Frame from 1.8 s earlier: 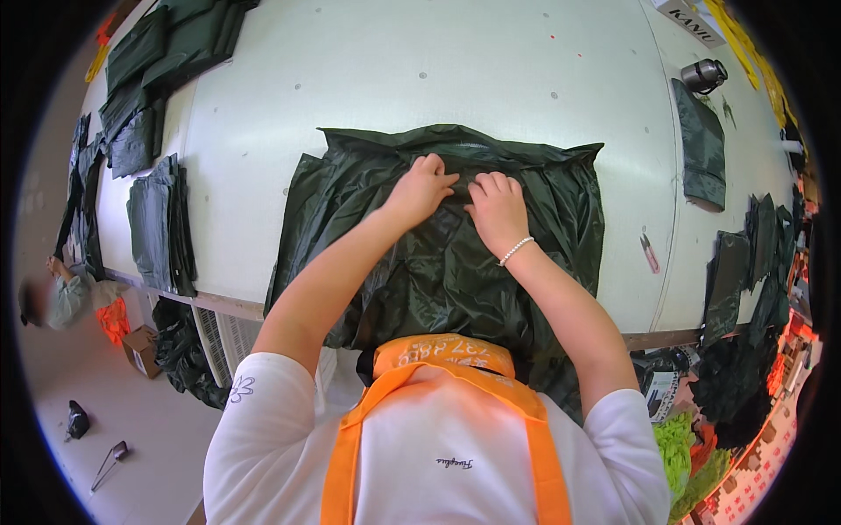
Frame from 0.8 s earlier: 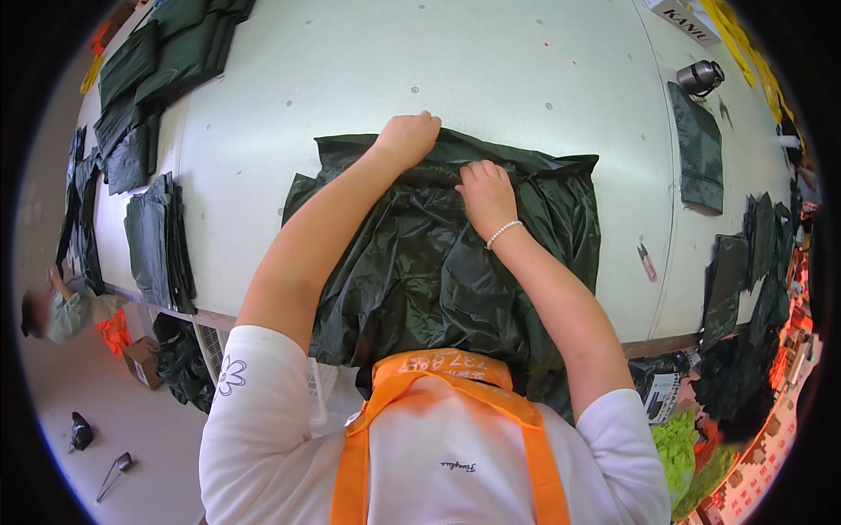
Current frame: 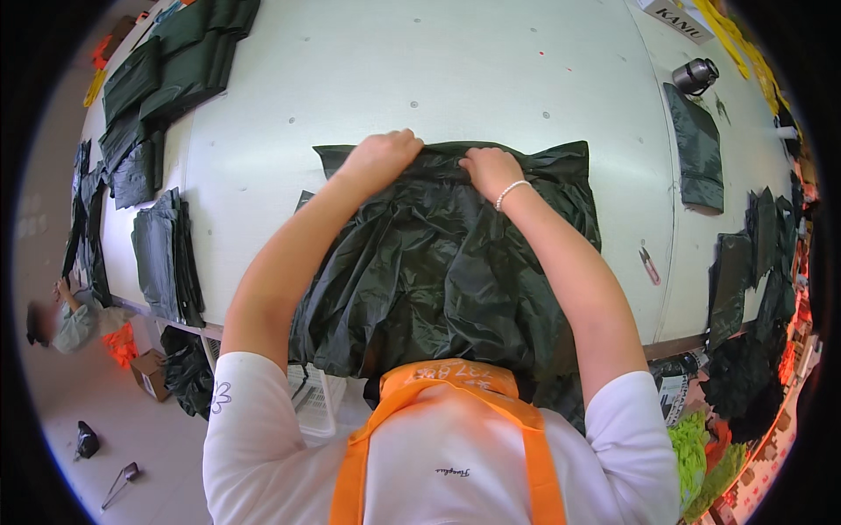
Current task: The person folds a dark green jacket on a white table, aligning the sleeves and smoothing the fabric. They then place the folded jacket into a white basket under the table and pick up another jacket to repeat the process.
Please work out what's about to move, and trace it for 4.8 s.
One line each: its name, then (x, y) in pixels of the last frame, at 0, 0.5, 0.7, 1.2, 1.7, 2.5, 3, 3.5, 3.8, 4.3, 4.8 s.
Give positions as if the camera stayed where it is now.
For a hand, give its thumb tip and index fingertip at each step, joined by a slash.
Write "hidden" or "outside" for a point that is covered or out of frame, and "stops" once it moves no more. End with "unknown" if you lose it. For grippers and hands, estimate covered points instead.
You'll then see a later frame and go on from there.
dark green jacket: (444, 262) (447, 261) (449, 259) (458, 257) (442, 267) (460, 265) (456, 260) (450, 270) (453, 270) (453, 280) (446, 321)
pink thread snips: (649, 265) (649, 265) (649, 265) (649, 265) (649, 265) (649, 265) (649, 265) (649, 265) (649, 261) (649, 255) (635, 232)
left hand: (403, 155)/(414, 145) (486, 192)/(488, 153) (508, 187)/(496, 153) (526, 179)/(513, 165) (524, 163)/(516, 165) (528, 162)/(516, 157) (493, 151)/(485, 151) (348, 173)/(331, 174) (355, 228)/(338, 227) (336, 223)/(341, 226) (351, 275)/(352, 258)
right hand: (462, 164)/(472, 165) (510, 169)/(507, 156) (538, 168)/(537, 153) (532, 164)/(534, 154) (540, 165)/(541, 159) (549, 160)/(550, 156) (535, 159)/(537, 157) (543, 163)/(547, 162) (630, 213)/(639, 198) (650, 258)/(660, 244) (625, 237)/(629, 226)

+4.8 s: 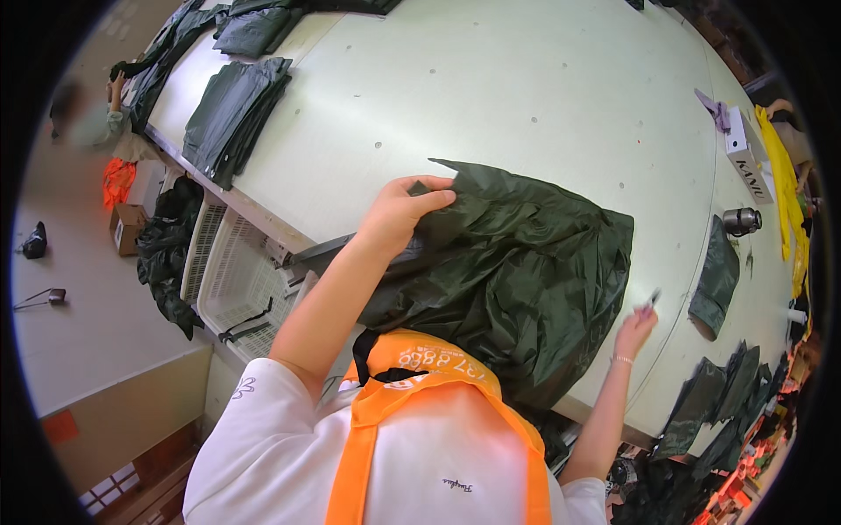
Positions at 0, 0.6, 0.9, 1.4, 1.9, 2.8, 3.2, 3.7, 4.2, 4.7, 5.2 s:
dark green jacket: (499, 278) (487, 295) (483, 292) (479, 297) (479, 298) (475, 284) (474, 283) (475, 279) (518, 275) (510, 269) (508, 379)
pink thread snips: (652, 303) (486, 205) (510, 189) (485, 214) (483, 211) (484, 200) (489, 203) (488, 201) (647, 339) (645, 362) (645, 362)
left hand: (448, 195)/(450, 186) (479, 215)/(477, 206) (477, 209)/(476, 201) (481, 210)/(478, 200) (481, 208)/(478, 199) (469, 188)/(472, 183) (468, 188)/(472, 183) (466, 188)/(474, 182) (433, 216)/(430, 193) (569, 266)/(546, 252) (549, 380)/(556, 365)
right hand: (636, 311)/(642, 305) (494, 196)/(495, 194) (523, 196)/(529, 196) (505, 213)/(525, 202) (507, 210)/(526, 200) (489, 206)/(503, 192) (492, 207)/(504, 195) (491, 204)/(503, 195) (640, 336)/(645, 337) (535, 295)/(550, 278) (572, 391)/(577, 376)

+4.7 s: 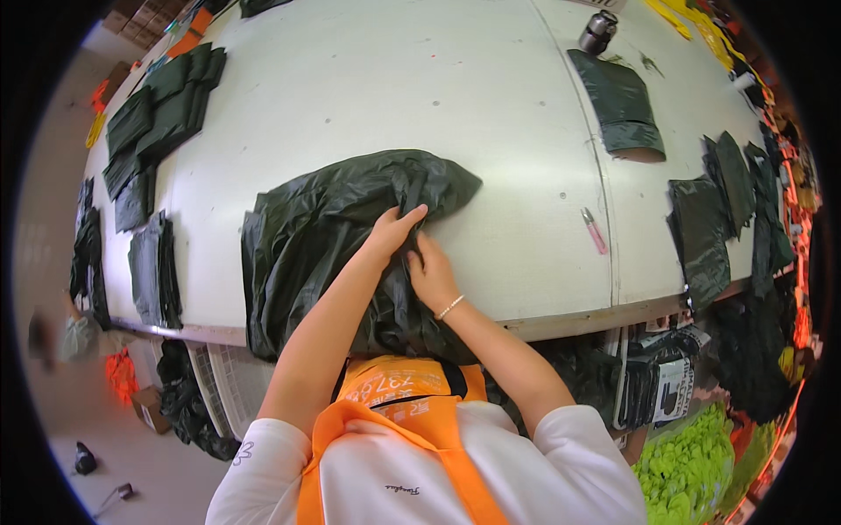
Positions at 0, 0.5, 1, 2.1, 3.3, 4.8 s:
dark green jacket: (361, 249) (367, 332) (350, 333) (420, 245) (413, 247) (414, 252)
pink thread snips: (594, 231) (594, 231) (594, 231) (552, 185) (489, 188) (482, 171)
left hand: (421, 207)/(409, 210) (410, 324)/(411, 306) (429, 301)/(377, 242) (467, 191)/(467, 180) (460, 173)/(458, 171) (452, 165)/(450, 163)
right hand: (415, 253)/(421, 229) (491, 317)/(492, 299) (509, 225)/(500, 203) (550, 192)/(551, 187) (482, 193)/(488, 190) (472, 183)/(477, 179)

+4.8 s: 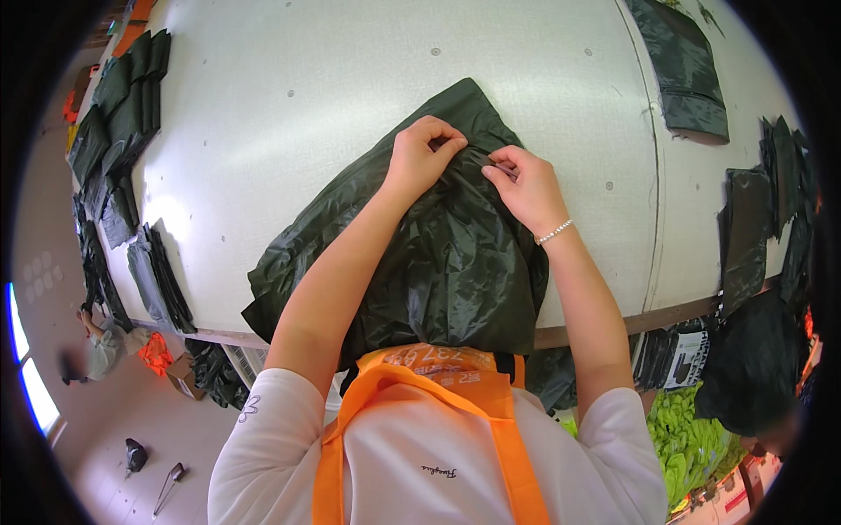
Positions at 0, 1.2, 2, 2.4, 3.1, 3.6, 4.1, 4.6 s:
dark green jacket: (420, 239) (401, 250) (411, 498) (503, 470) (386, 511) (322, 233) (311, 185) (344, 159)
pink thread snips: (502, 167) (653, 234) stops
left hand: (459, 142)/(457, 139) (346, 366)/(338, 364) outside (420, 510)/(435, 498) outside (303, 304)/(256, 277) (249, 262)/(231, 244) (251, 301)/(244, 293)
right hand: (487, 171)/(494, 162) (563, 212)/(586, 189) (378, 405)/(359, 403) (587, 521)/(591, 520) unknown

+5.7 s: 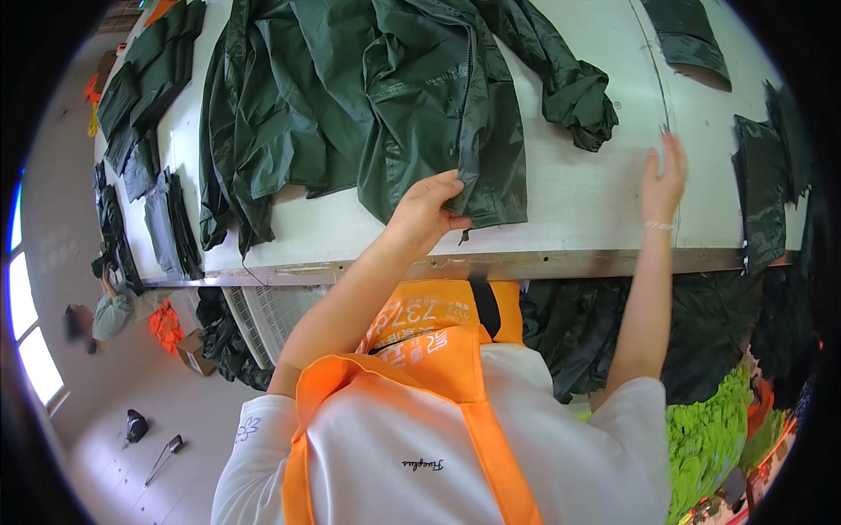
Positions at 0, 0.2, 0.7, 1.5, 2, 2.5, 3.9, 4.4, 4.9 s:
dark green jacket: (374, 105) (376, 108) (370, 101) (353, 105) (352, 112) (352, 119) (357, 124) (355, 129) (333, 141)
pink thread snips: (665, 135) (672, 142) (624, 137) (541, 112) (515, 143) (524, 140) (600, 189) (595, 237) (608, 239)
left hand: (458, 184)/(477, 176) (452, 185)/(465, 175) (388, 201)/(374, 175) (436, 154)/(452, 135) (467, 165)/(472, 166) (472, 175)/(480, 173) (483, 205)/(473, 194) (444, 180)/(434, 178) (320, 223)/(300, 217)
right hand: (650, 152)/(657, 138) (670, 148)/(679, 138) (596, 127)/(602, 128) (510, 118)/(505, 117) (493, 159)/(485, 136) (501, 149)/(501, 156) (565, 170)/(576, 172) (579, 213)/(588, 221) (601, 238)/(616, 211)

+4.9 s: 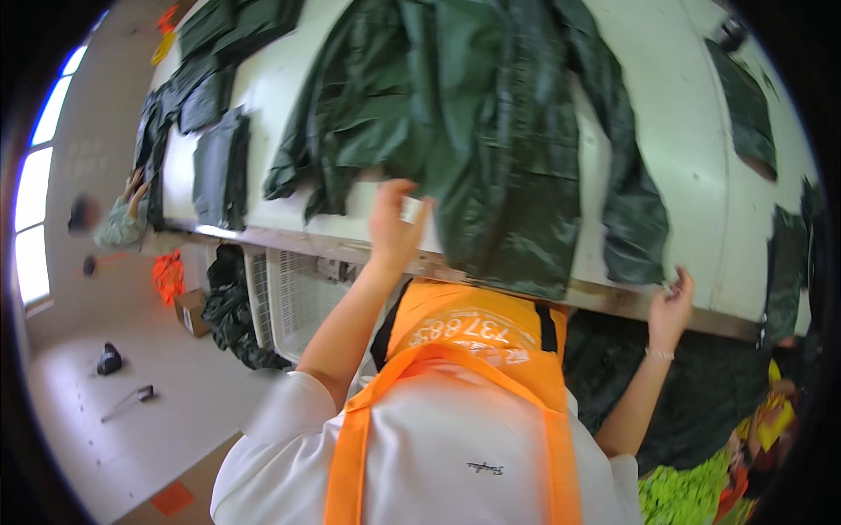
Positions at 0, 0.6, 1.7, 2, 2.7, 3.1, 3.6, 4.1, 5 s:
dark green jacket: (467, 131) (412, 118) (344, 122) (348, 126) (331, 128) (315, 130) (313, 134) (288, 146) (336, 140)
pink thread snips: (670, 287) (355, 184) (300, 173) (306, 171) (322, 174) (317, 216) (306, 232) (268, 219) (345, 156)
left hand: (428, 206)/(407, 194) (290, 179)/(302, 176) (288, 175)/(279, 152) (267, 172)/(267, 158) (242, 174)/(231, 181) (239, 182)/(225, 188) (259, 206)/(240, 206) (254, 214)/(234, 213) (244, 213)/(235, 209)
right hand: (664, 286)/(680, 265) (354, 185)/(349, 167) (283, 175)/(295, 165) (299, 163)/(301, 153) (321, 163)/(314, 166) (320, 198)/(304, 204) (305, 221)/(304, 217) (261, 225)/(273, 210) (326, 165)/(346, 143)

